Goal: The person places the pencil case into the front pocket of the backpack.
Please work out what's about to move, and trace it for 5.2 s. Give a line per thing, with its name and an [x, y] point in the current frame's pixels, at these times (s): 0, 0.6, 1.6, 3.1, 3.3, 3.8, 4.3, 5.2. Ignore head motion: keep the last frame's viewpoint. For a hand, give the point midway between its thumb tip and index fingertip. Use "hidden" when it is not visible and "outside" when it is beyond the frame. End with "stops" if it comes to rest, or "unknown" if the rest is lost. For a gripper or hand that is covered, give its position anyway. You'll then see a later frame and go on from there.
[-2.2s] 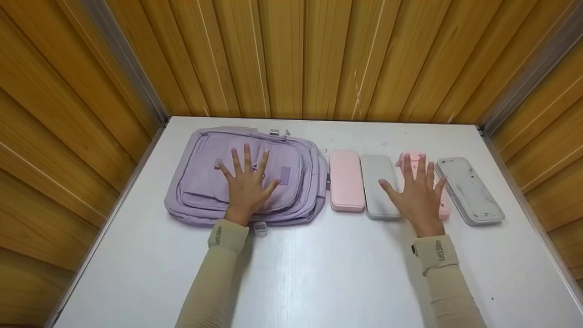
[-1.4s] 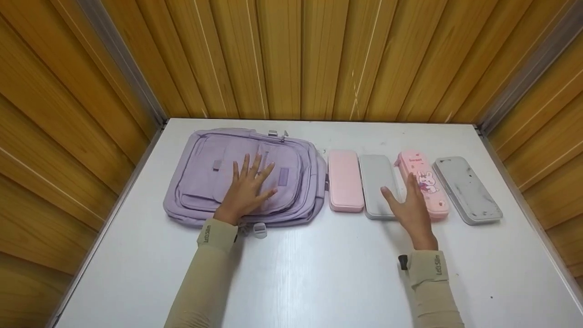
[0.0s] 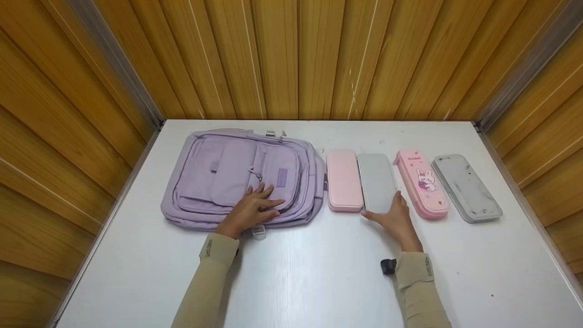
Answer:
plain light gray pencil case: [377, 183] [377, 184] [383, 179] [360, 160] [354, 157] [330, 161] [310, 163] [290, 167]
left hand: [286, 210] [280, 204] [263, 187] [226, 188] [224, 188] [222, 192] stops

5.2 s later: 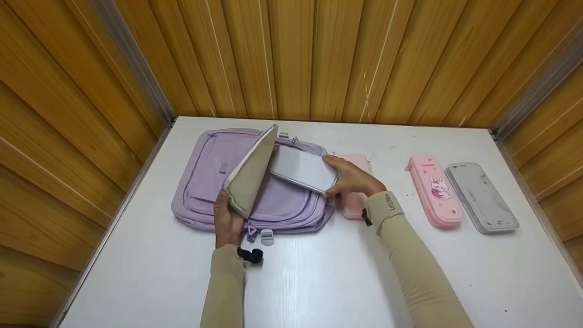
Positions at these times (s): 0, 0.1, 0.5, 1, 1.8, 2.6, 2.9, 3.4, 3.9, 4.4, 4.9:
plain light gray pencil case: [301, 169] [299, 170] [295, 169] [295, 169] [295, 170] [290, 169] [289, 168] [288, 168] [286, 167] [283, 167] [280, 167]
right hand: [329, 178] [328, 178] [324, 177] [324, 177] [329, 177] [318, 174] [315, 174] [313, 174] [309, 174] [303, 172] [294, 172]

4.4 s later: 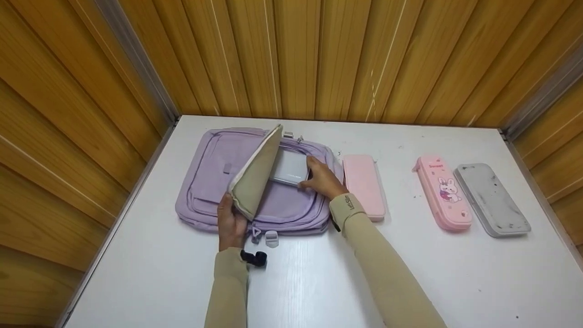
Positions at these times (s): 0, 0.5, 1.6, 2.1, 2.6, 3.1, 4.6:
right hand: [308, 173] [299, 173] [298, 169] [313, 161] [344, 164] [365, 179] [371, 204]

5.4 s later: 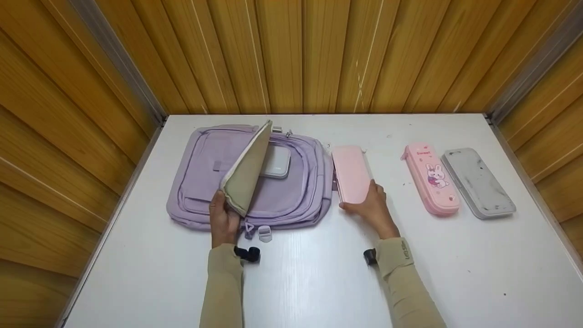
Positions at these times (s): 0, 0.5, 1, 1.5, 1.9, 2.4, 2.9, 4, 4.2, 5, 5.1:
plain pink pencil case: [353, 176] [353, 175] [355, 175] [355, 174] [356, 169] [352, 162] [342, 154] [310, 165] [305, 166] [295, 164] [294, 164]
right hand: [364, 195] [367, 195] [370, 194] [372, 192] [374, 188] [372, 180] [366, 172] [338, 174] [334, 175] [323, 174] [322, 174]

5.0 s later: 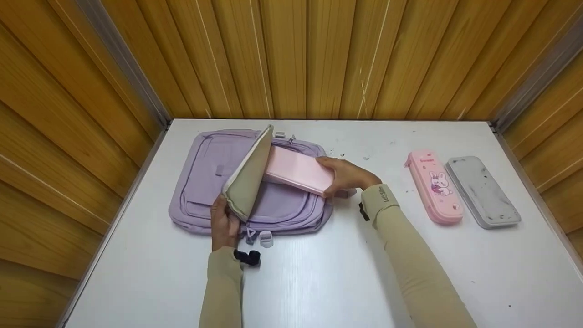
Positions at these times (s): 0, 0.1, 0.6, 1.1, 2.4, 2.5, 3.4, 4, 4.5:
plain pink pencil case: [297, 170] [296, 170] [292, 169] [292, 169] [294, 167] [294, 167] [288, 166] [286, 165] [283, 165]
right hand: [326, 180] [324, 180] [317, 178] [319, 177] [323, 174] [323, 174] [309, 174] [303, 174] [298, 167]

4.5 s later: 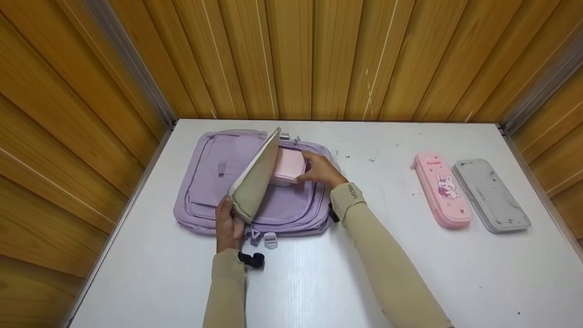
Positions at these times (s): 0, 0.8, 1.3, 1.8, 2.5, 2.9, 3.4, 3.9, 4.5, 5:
right hand: [303, 168] [298, 167] [299, 166] [315, 159] [367, 159] [403, 170] [441, 191] [459, 203] [461, 210] [452, 212]

